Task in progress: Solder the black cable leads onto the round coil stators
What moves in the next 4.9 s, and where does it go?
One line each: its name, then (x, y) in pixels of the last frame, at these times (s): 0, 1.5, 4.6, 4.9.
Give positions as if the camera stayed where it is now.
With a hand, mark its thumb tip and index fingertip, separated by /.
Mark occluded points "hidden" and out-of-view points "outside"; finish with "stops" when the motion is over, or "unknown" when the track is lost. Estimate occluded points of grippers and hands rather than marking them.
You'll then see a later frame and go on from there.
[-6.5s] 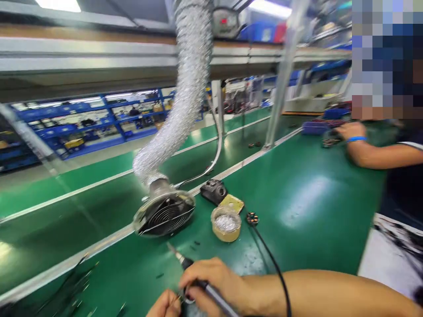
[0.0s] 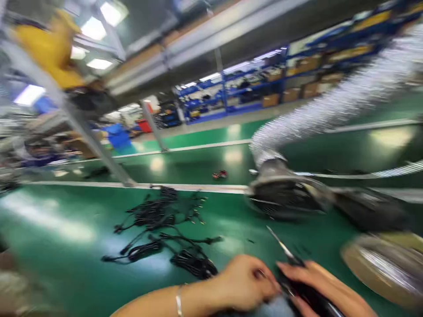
grey and black soldering iron: (305, 282) outside outside hidden
bunch of coiled black cables: (195, 262) (212, 264) (205, 266) (205, 266)
thin silver solder wire: hidden (238, 131) hidden (224, 171)
left hand: (289, 294)/(277, 295) (286, 292)/(283, 309) (235, 198)/(232, 195) (190, 216)/(191, 207)
right hand: (297, 288)/(283, 274) (299, 295)/(288, 286) outside/(365, 307) outside

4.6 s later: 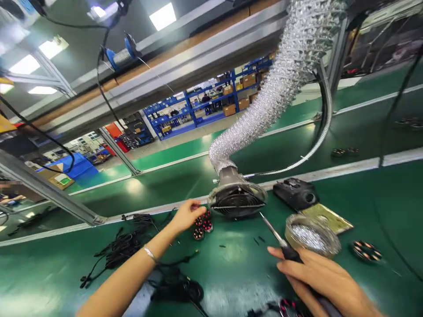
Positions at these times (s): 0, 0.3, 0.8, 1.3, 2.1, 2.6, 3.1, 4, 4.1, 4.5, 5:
grey and black soldering iron: (301, 269) outside (262, 288) (219, 261) (193, 175) (236, 232) (408, 281) (258, 300) (255, 300) (251, 304) (252, 303)
round stator with red coils: (288, 308) (288, 308) (244, 277) (214, 257) (192, 209) (181, 186) stops
round stator with copper coils: (366, 251) (366, 251) (366, 251) hidden hidden hidden (365, 255) (243, 292) (244, 298) (234, 292) (236, 295)
bunch of coiled black cables: (177, 289) (177, 289) (173, 299) (109, 265) (155, 186) (149, 192) stops
thin silver solder wire: hidden (181, 192) (163, 191) (140, 179) (122, 205) (158, 211) (175, 149) stops
left hand: (202, 209)/(200, 206) (159, 242)/(161, 231) (168, 311)/(171, 286) (97, 273)/(103, 265) (122, 233)/(130, 238) (150, 242)/(156, 249) unknown
right hand: (293, 274)/(278, 271) (309, 294)/(294, 292) unknown

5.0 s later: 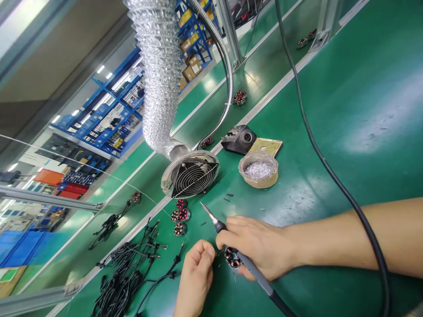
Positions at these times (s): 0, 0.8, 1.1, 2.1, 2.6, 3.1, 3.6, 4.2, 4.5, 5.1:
grey and black soldering iron: (242, 256) (246, 256) (242, 249) (240, 254) (237, 260) (236, 255) (227, 267) (233, 252) (234, 249) (264, 218)
round stator with copper coils: (233, 256) (235, 254) (237, 251) hidden hidden hidden hidden hidden (225, 249) (225, 246)
left hand: (217, 244)/(213, 260) (238, 279)/(231, 282) (213, 286)/(215, 288) (214, 266)/(217, 268) (216, 264)/(228, 276) (207, 253)/(218, 260) (225, 262)/(231, 264) (223, 255)/(226, 268) (218, 246)/(219, 259) (214, 252)/(217, 259)
right hand: (241, 265)/(224, 251) (246, 257)/(226, 252) (244, 249)/(221, 245) (230, 253)/(220, 257) (229, 265)/(214, 265) (222, 253)/(214, 254) (220, 262)/(208, 269) (222, 249)/(212, 253) (221, 237)/(213, 246) (241, 230)/(233, 236)

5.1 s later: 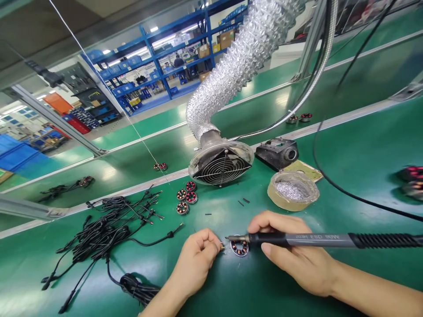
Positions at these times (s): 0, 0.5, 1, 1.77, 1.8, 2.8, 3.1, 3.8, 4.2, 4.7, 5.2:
grey and black soldering iron: (301, 240) (299, 242) (304, 248) (256, 259) (256, 259) (256, 252) (268, 257) (311, 261) (319, 264) (270, 265) (266, 272)
left hand: (219, 244)/(217, 251) (220, 244)/(217, 252) (222, 243)/(218, 253) (227, 240)/(220, 257) (226, 241)/(220, 257) (225, 241)/(220, 252) (225, 240)/(222, 251) (225, 243)/(222, 253) (228, 242)/(221, 254) (227, 240)/(221, 259) (226, 246)/(223, 262)
right hand: (264, 239)/(254, 240) (266, 242)/(254, 245) (269, 246)/(257, 249) (229, 238)/(219, 245) (230, 239)/(220, 245) (236, 242)/(223, 235) (241, 237)/(226, 230) (267, 257)/(251, 256) (273, 259)/(254, 254) (240, 243)/(226, 244) (237, 253)/(221, 257)

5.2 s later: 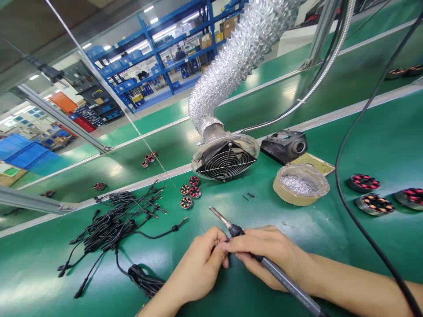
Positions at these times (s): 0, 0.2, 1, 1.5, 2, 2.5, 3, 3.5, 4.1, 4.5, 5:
grey and black soldering iron: (271, 266) (268, 264) (266, 246) (332, 254) (326, 252) (335, 258) (328, 270) (329, 268) (330, 267) (399, 269) outside
right hand: (242, 246)/(226, 250) (243, 244)/(227, 248) (244, 239)/(232, 234) (274, 246)/(253, 237) (278, 252)/(262, 252) (284, 253)/(268, 252) (279, 260)/(265, 263) (281, 261)/(268, 263) (282, 260)/(269, 262) (320, 241)/(300, 229) (365, 226)/(346, 209)

